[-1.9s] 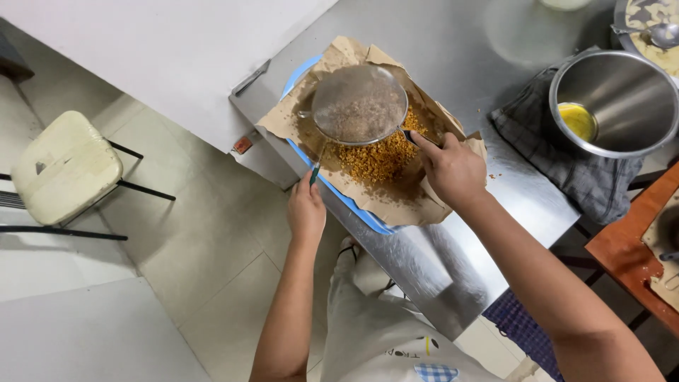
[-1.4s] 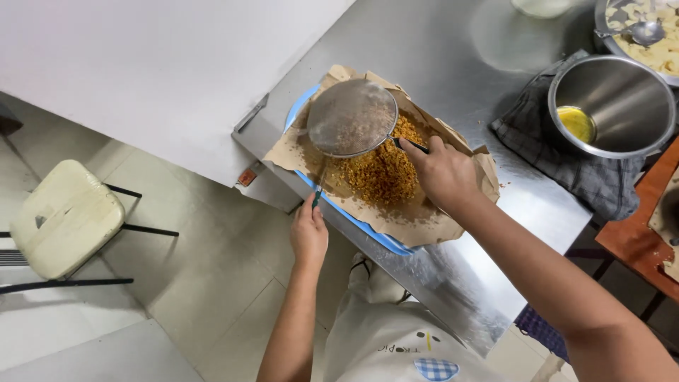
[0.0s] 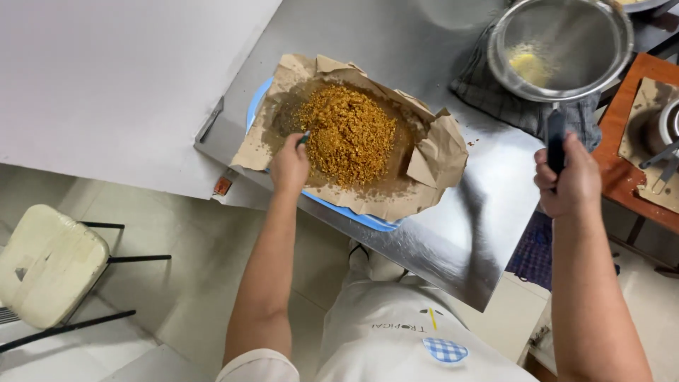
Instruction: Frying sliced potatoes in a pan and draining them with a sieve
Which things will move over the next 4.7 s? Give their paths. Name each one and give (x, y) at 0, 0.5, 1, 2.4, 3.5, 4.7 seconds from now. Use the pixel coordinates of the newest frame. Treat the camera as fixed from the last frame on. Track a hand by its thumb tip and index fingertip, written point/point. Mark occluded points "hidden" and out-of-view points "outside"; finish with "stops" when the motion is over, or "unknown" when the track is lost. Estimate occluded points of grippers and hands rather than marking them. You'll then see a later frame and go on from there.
metal mesh sieve with black handle: (560, 47) (576, 46) (565, 50) stops
small green-handled knife: (310, 133) (353, 149) (313, 152) (341, 124) (323, 153) (277, 165)
left hand: (301, 145)/(303, 139) (337, 175)/(339, 162) (305, 170)/(305, 161) (329, 138)/(332, 133) (313, 172)/(316, 164) (281, 189)/(277, 180)
right hand: (573, 132)/(561, 139) (591, 111)/(572, 119) (594, 115)/(570, 114) (450, 170)/(463, 163) (448, 172)/(460, 164) (448, 172)/(457, 166)

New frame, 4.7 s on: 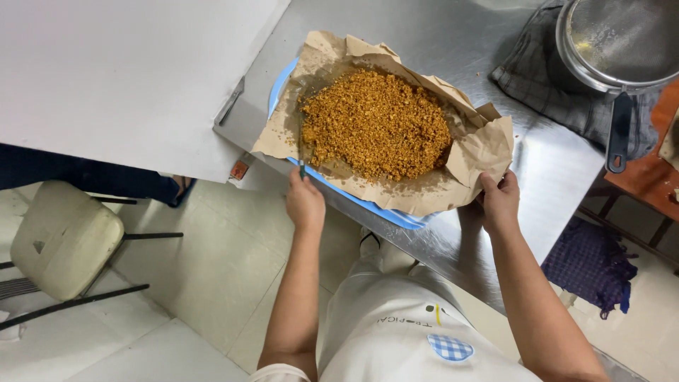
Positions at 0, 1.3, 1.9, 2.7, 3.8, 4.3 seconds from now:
small green-handled knife: (301, 155) (321, 131) (346, 130) (370, 142) (373, 127) (388, 159)
left hand: (304, 180)/(301, 171) (308, 151)/(310, 144) (335, 144)/(338, 139) (352, 165)/(354, 158) (357, 151)/(359, 144) (369, 175)/(372, 169)

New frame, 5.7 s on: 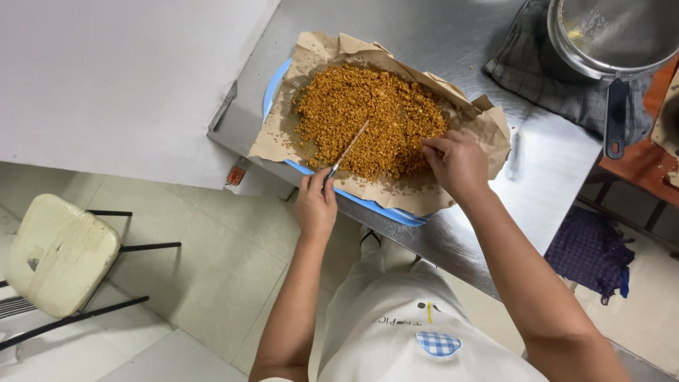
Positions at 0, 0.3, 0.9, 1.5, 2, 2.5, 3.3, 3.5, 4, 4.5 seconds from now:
small green-handled knife: (347, 151) (317, 116) (326, 113) (348, 135) (331, 135) (347, 153) (342, 103) (369, 119) (386, 149) (375, 161)
left hand: (331, 181)/(330, 172) (307, 137)/(306, 131) (311, 137)/(314, 131) (334, 152)/(337, 145) (322, 153)/(322, 147) (332, 174)/(334, 167) (331, 116)/(331, 112) (354, 129)/(357, 124) (371, 165)/(373, 157) (357, 183)/(362, 173)
right hand: (424, 151)/(426, 145) (426, 155)/(428, 149) (458, 169)/(460, 165) (456, 176)/(461, 163) (481, 187)/(500, 170) (474, 206)/(496, 189) (471, 205)/(491, 188) stops

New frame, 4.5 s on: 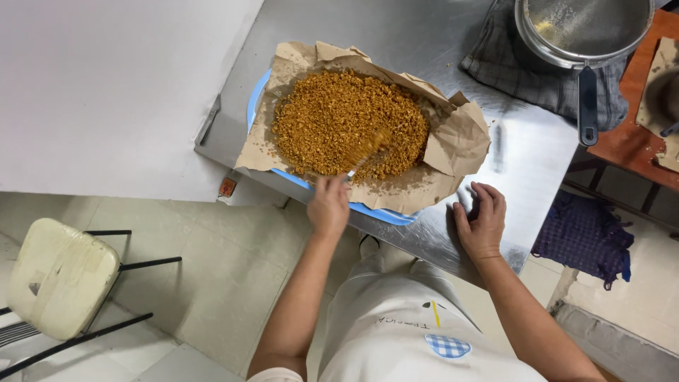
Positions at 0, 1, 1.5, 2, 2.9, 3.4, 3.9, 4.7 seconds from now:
small green-handled knife: (360, 163) (316, 118) (369, 149) (344, 156) (323, 112) (319, 102) (373, 155) (348, 156)
left hand: (344, 186)/(348, 177) (307, 132)/(309, 129) (352, 168)/(355, 161) (331, 183)/(333, 175) (311, 131)/(310, 127) (306, 124)/(305, 118) (352, 178)/(357, 169) (332, 181)/(334, 170)
right hand: (455, 203)/(473, 184) (455, 203)/(472, 183) (454, 203)/(471, 184) (453, 203)/(471, 184) (455, 202)/(473, 183) (455, 201)/(472, 182) (453, 202)/(470, 183) (439, 180)/(446, 167)

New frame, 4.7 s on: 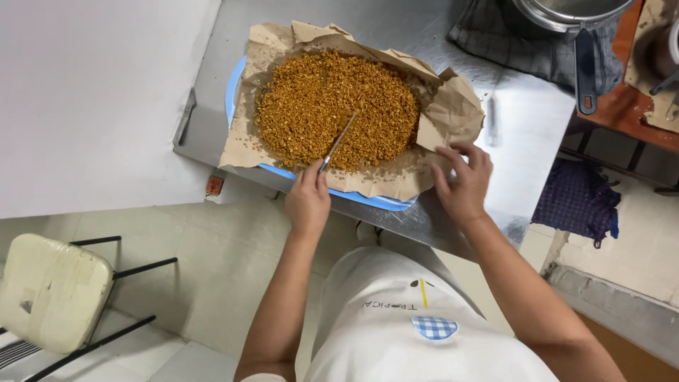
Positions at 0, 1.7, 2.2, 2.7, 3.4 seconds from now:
small green-handled knife: (335, 145) (302, 116) (313, 108) (324, 102) (326, 98)
left hand: (322, 174)/(322, 162) (284, 152)/(285, 139) (294, 136)/(296, 120) (305, 128)/(306, 112) (317, 133)/(314, 117)
right hand: (432, 163)/(438, 149) (415, 199)/(392, 182) (343, 244)/(351, 213) (508, 130)/(527, 116) (575, 83)/(583, 83)

